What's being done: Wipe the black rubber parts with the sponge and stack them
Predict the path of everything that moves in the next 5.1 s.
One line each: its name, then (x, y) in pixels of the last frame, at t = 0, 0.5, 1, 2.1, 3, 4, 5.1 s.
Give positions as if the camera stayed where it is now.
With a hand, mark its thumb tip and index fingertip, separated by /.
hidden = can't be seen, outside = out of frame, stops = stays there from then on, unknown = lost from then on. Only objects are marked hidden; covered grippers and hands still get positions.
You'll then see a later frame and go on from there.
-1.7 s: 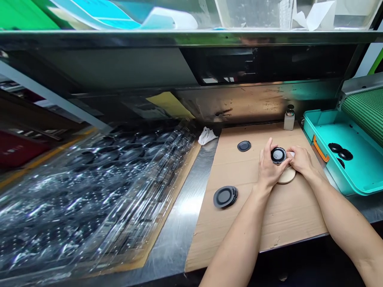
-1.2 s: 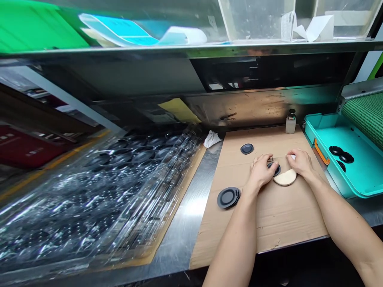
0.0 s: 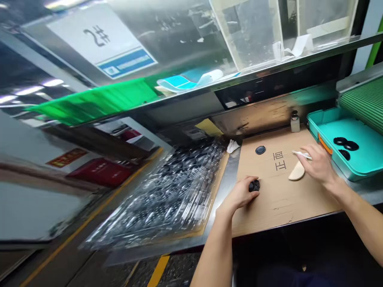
stack of black round rubber parts: (254, 186) hidden hidden hidden (298, 247) (297, 247) outside
orange air blow gun: hidden outside hidden (343, 278) (336, 279) (342, 283) outside
left hand: (255, 192)/(258, 178) (317, 257)/(313, 242) (322, 259)/(316, 240) (310, 248)/(305, 231) (299, 232)/(299, 229) (297, 232)/(298, 233) outside
right hand: (300, 159)/(299, 154) outside unknown

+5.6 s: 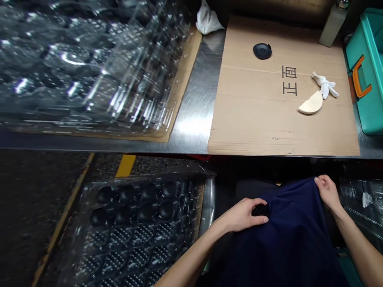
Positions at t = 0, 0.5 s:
stack of black round rubber parts: (260, 210) (227, 194)
left hand: (268, 221)/(268, 206) (238, 196)/(233, 185)
right hand: (314, 178)/(315, 182) (295, 178)/(296, 180)

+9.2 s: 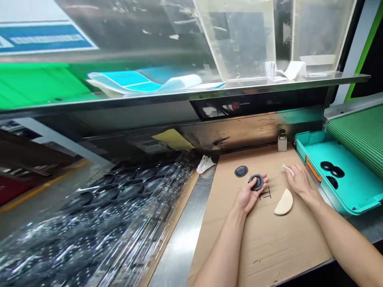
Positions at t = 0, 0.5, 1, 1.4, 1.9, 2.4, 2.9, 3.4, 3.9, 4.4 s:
black round rubber part: (256, 183) (256, 181) (252, 179) (260, 181) (261, 184) (262, 184) (262, 182) (262, 186) (265, 189) (266, 190)
small white cloth: (288, 170) (282, 135) (278, 136) (258, 179) (260, 183) (261, 177) (266, 181) stops
left hand: (256, 178)/(257, 174) (253, 174)/(258, 171) (246, 170)/(257, 170) (254, 172)/(266, 172) (257, 175)/(267, 176) (259, 175)/(267, 175) (260, 175)/(269, 175) (260, 177)/(266, 177) (257, 174)/(272, 187) (258, 174)/(272, 187)
right hand: (287, 169)/(285, 167) (285, 136)/(283, 134) (281, 140)/(280, 137) (264, 182)/(260, 179) (266, 186)/(262, 184) (265, 180)/(262, 179) (263, 183)/(261, 183) (265, 181)/(263, 180) (268, 180)/(265, 179) (268, 180)/(267, 181)

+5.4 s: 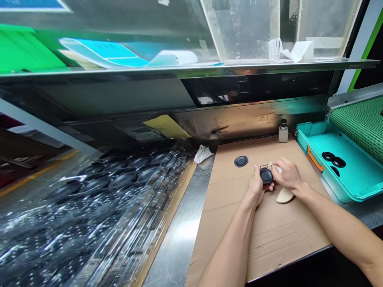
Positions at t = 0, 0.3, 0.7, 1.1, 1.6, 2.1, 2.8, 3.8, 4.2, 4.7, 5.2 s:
black round rubber part: (266, 176) (264, 176) (268, 179) (270, 179) (255, 174) (252, 170) (257, 169) (260, 171) stops
beige half-round sponge: (285, 195) (285, 195) (285, 195) (285, 195) (285, 195) (276, 179) (272, 160) (271, 171) (269, 181) (270, 162) (270, 161)
small white cloth: (277, 168) (273, 171) (272, 170) (275, 170) (283, 167) (303, 165) stops
left hand: (256, 163)/(273, 172) (257, 163)/(271, 173) (261, 164)/(273, 176) (263, 165)/(275, 178) (248, 167)/(264, 167) (245, 164)/(255, 160) (251, 166)/(258, 161) (254, 165)/(264, 163) (260, 166)/(268, 165) (258, 166)/(267, 165) (257, 167)/(265, 165)
right hand: (273, 166)/(272, 167) (269, 169)/(267, 170) (270, 170)/(268, 171) (271, 170)/(270, 172) (280, 167)/(278, 166) (278, 185)/(276, 182) (269, 166)/(269, 158) (268, 179)/(267, 165) (267, 177)/(264, 175) (267, 168)/(267, 161) (267, 170)/(267, 163)

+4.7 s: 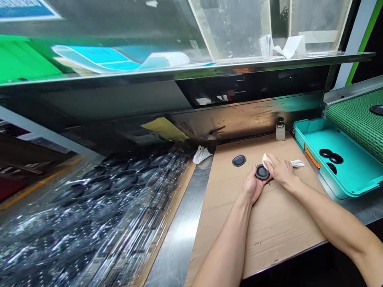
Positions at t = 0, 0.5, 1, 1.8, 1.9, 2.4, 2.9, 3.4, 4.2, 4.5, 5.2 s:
beige half-round sponge: (266, 161) (267, 160) (263, 168) (273, 163) (267, 169) (271, 172) (268, 166) (274, 165) (274, 174) (277, 174) hidden
small white cloth: (297, 163) (297, 163) (297, 163) (297, 163) (297, 163) (297, 163) (297, 163) (297, 163) (297, 163) (279, 158) (261, 168)
left hand: (255, 166)/(264, 165) (254, 167)/(262, 164) (252, 167)/(261, 164) (250, 167)/(258, 163) (251, 166)/(258, 163) (257, 165)/(264, 166) (257, 166)/(264, 165) (264, 168)/(252, 159) (266, 172)/(247, 156) (268, 173)/(250, 155) (269, 175)/(260, 154)
right hand: (264, 168)/(264, 161) (264, 169)/(264, 162) (264, 169)/(265, 162) (272, 163)/(272, 158) (267, 167)/(266, 162) (269, 171)/(267, 170) (269, 165)/(268, 162) (274, 164)/(273, 160) (276, 164)/(277, 165) (280, 161)/(280, 162) (268, 172)/(264, 171)

